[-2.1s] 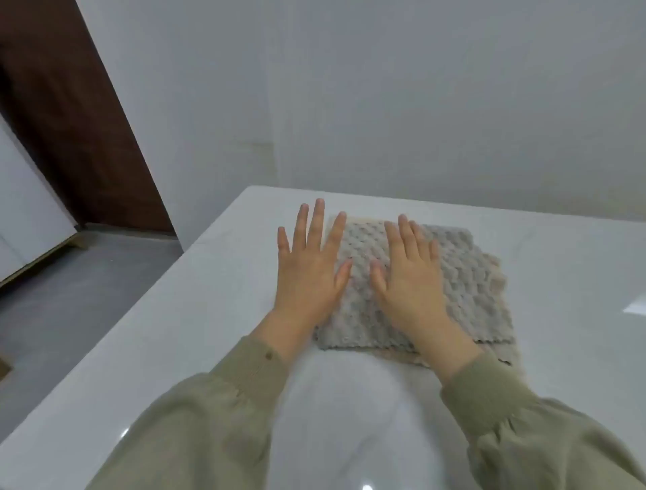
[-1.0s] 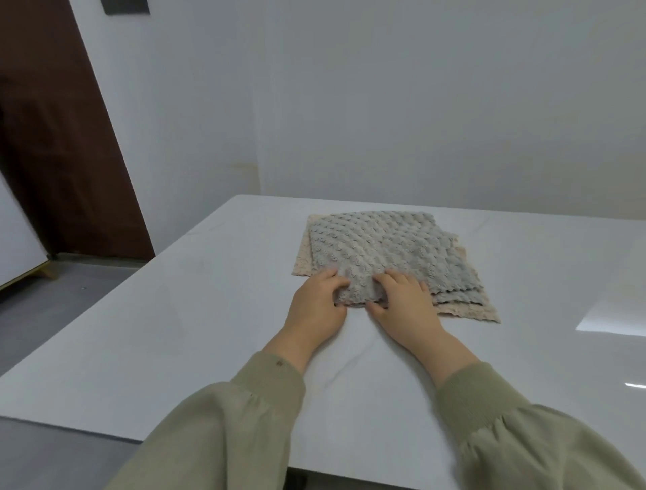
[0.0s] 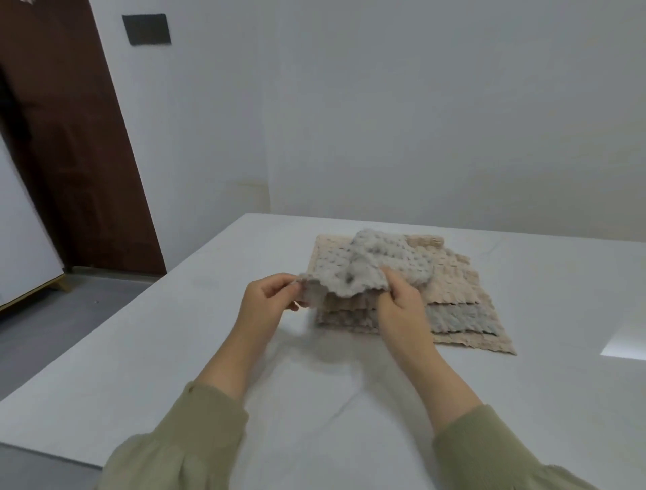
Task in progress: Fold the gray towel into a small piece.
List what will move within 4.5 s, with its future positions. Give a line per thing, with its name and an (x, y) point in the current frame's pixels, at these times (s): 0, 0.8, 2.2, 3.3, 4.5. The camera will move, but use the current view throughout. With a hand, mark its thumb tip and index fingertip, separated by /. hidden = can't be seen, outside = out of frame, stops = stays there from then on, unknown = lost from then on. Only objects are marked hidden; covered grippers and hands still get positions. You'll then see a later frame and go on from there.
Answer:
gray textured towel: (368, 265) (216, 303) (301, 304) (320, 322) (314, 338)
stack of beige and gray towels: (429, 293) (399, 285) (498, 280) stops
left hand: (295, 284)/(308, 289) (251, 295)/(237, 293) (272, 305)/(281, 300) (311, 323)/(313, 312) (262, 296)/(265, 297)
right hand: (376, 289)/(357, 263) (349, 307)/(355, 283) (351, 315)/(354, 310) (375, 314)/(383, 323) (342, 300)/(351, 312)

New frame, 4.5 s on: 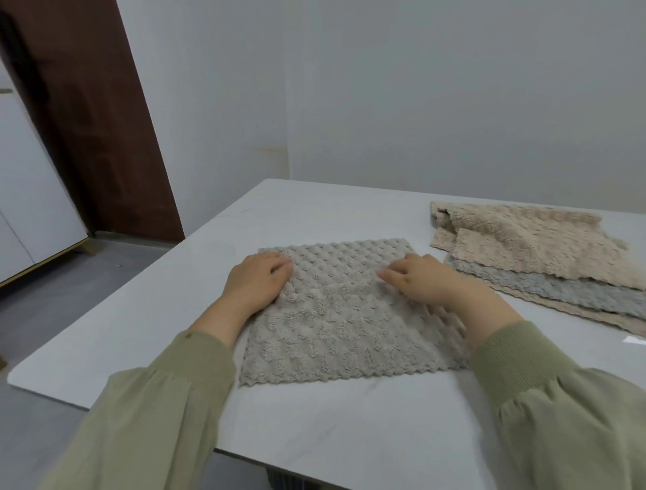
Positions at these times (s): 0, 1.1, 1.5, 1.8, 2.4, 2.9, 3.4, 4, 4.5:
gray textured towel: (343, 306) (346, 310) (349, 308) (354, 306) (358, 285) (358, 291) (358, 290) (363, 295) (360, 298)
left hand: (288, 261)/(291, 263) (273, 238)/(277, 234) (270, 235)/(274, 235) (268, 231)/(275, 227) (271, 253)/(280, 248) (319, 302)/(317, 288) (311, 303)/(319, 302) (304, 317)/(317, 317) (303, 325)/(321, 331)
right hand: (375, 268)/(382, 282) (410, 254)/(406, 245) (423, 246)/(415, 246) (422, 239)/(410, 236) (441, 236)/(440, 230) (402, 290)/(403, 280) (408, 292)/(406, 290) (425, 309)/(413, 314) (424, 317)/(412, 320)

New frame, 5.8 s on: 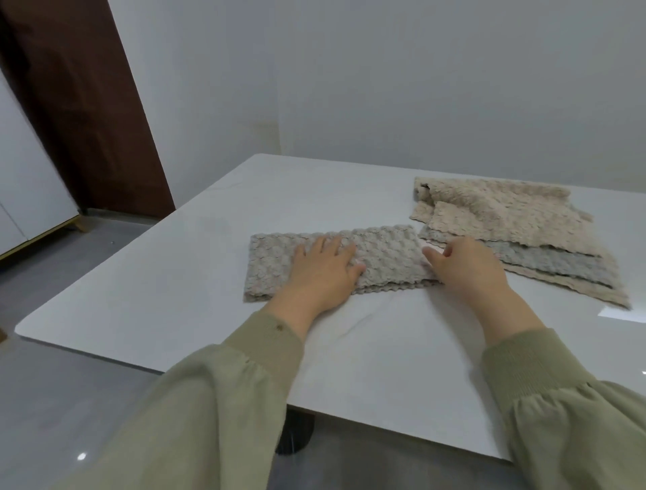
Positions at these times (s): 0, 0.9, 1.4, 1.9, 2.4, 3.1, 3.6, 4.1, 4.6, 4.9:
gray textured towel: (343, 262) (341, 263) (339, 263) (340, 263) (327, 264) (336, 264) (337, 264) (335, 264) (339, 260) (340, 260)
left hand: (361, 259)/(354, 239) (368, 269)/(350, 235) (362, 262)/(348, 235) (319, 245)/(316, 227) (270, 235)/(261, 223) (359, 260)/(346, 232) (359, 263)/(341, 232) (358, 261)/(341, 233) (347, 239)/(344, 197) (356, 242)/(357, 239)
right hand: (426, 246)/(448, 271) (436, 261)/(431, 259) (421, 240)/(422, 231) (349, 238)/(348, 222) (374, 240)/(384, 226) (405, 227)/(404, 220) (396, 233)/(407, 215) (399, 237)/(403, 228) (400, 231)/(376, 215) (390, 231)/(367, 220)

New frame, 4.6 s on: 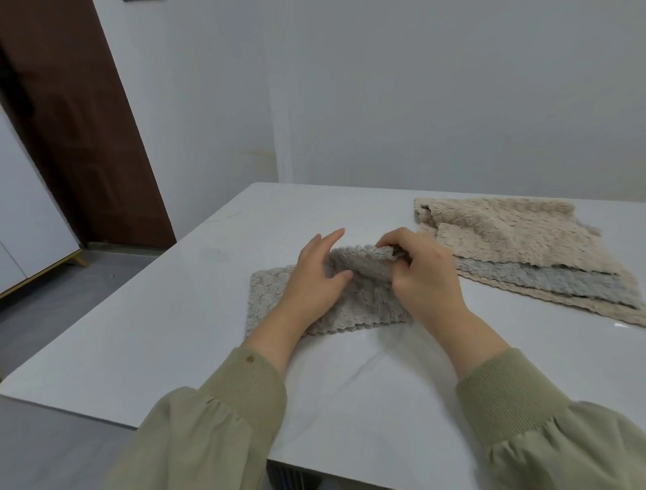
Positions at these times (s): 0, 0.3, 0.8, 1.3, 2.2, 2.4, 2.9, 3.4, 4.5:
gray textured towel: (343, 293) (344, 293) (342, 274) (332, 272) (365, 323) (381, 343) (380, 356) stops
left hand: (350, 270)/(344, 226) (359, 273)/(361, 269) (327, 245)/(307, 266) (316, 239)/(298, 263) (346, 263)/(344, 269) (341, 287)/(332, 296) (350, 281)/(333, 252) (347, 281)/(329, 253) (330, 264)/(323, 245)
right hand: (405, 260)/(379, 244) (395, 261)/(370, 251) (384, 231)/(382, 242) (342, 284)/(343, 268) (406, 228)/(400, 233) (397, 251)/(403, 248) (387, 269)/(390, 270) (408, 257)/(406, 233) (379, 270)/(390, 250)

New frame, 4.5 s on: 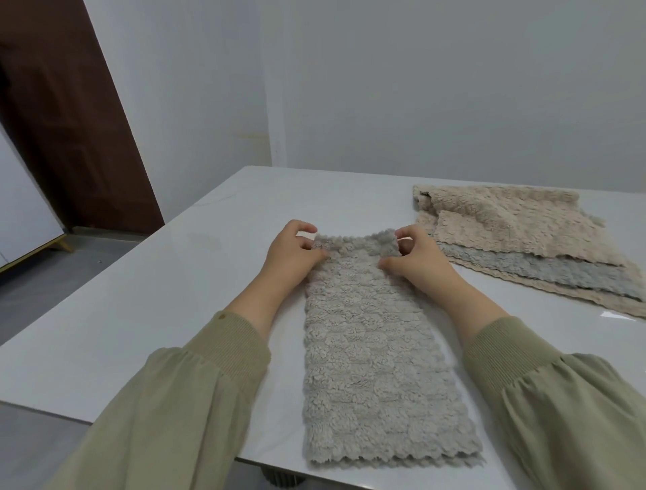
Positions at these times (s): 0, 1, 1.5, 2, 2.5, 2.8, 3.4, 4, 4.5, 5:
gray textured towel: (376, 346) (375, 340) (375, 348) (375, 348) (375, 353) (374, 352) (374, 331) (358, 274) (355, 278) (355, 280)
left hand: (325, 252)/(319, 232) (323, 240)/(317, 236) (324, 244)/(321, 242) (326, 239)/(322, 250) (326, 246)/(320, 249) (327, 247)/(316, 249) (318, 230)/(319, 231) (325, 238)/(319, 242) (319, 277)/(329, 268) (319, 286)/(328, 276)
right hand: (377, 258)/(389, 238) (395, 242)/(399, 237) (380, 249)/(388, 245) (379, 240)/(379, 241) (383, 248)/(388, 249) (385, 248)/(389, 252) (391, 227)/(391, 237) (401, 239)/(395, 237) (390, 282)/(389, 276) (396, 295)/(399, 296)

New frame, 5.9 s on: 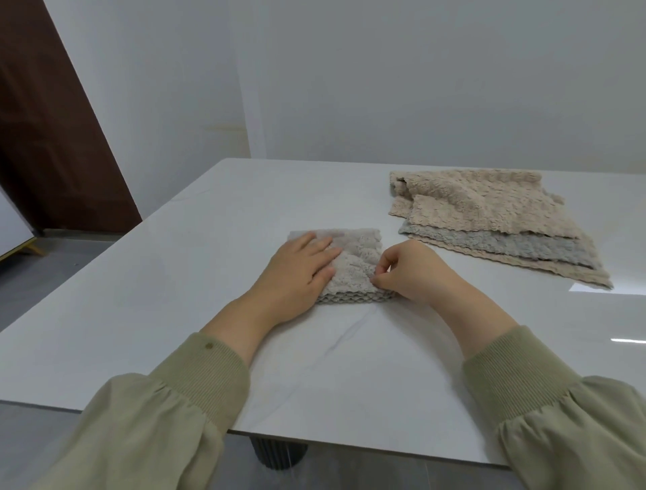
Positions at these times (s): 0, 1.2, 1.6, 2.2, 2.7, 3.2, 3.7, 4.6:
gray textured towel: (340, 265) (343, 263) (342, 264) (332, 266) (330, 266) (328, 267) (339, 266) (304, 247)
left hand: (333, 261)/(341, 242) (334, 274)/(340, 246) (336, 275)/(338, 244) (321, 265)/(321, 236) (298, 243)/(309, 229) (275, 216)/(289, 205) (317, 254)/(321, 234) (291, 270)/(300, 243)
right hand: (373, 278)/(380, 283) (374, 240)/(396, 269) (371, 225)/(370, 205) (336, 248)/(337, 232) (335, 249)/(336, 229) (335, 250)/(337, 229) (360, 243)/(366, 228) (325, 275)/(319, 245)

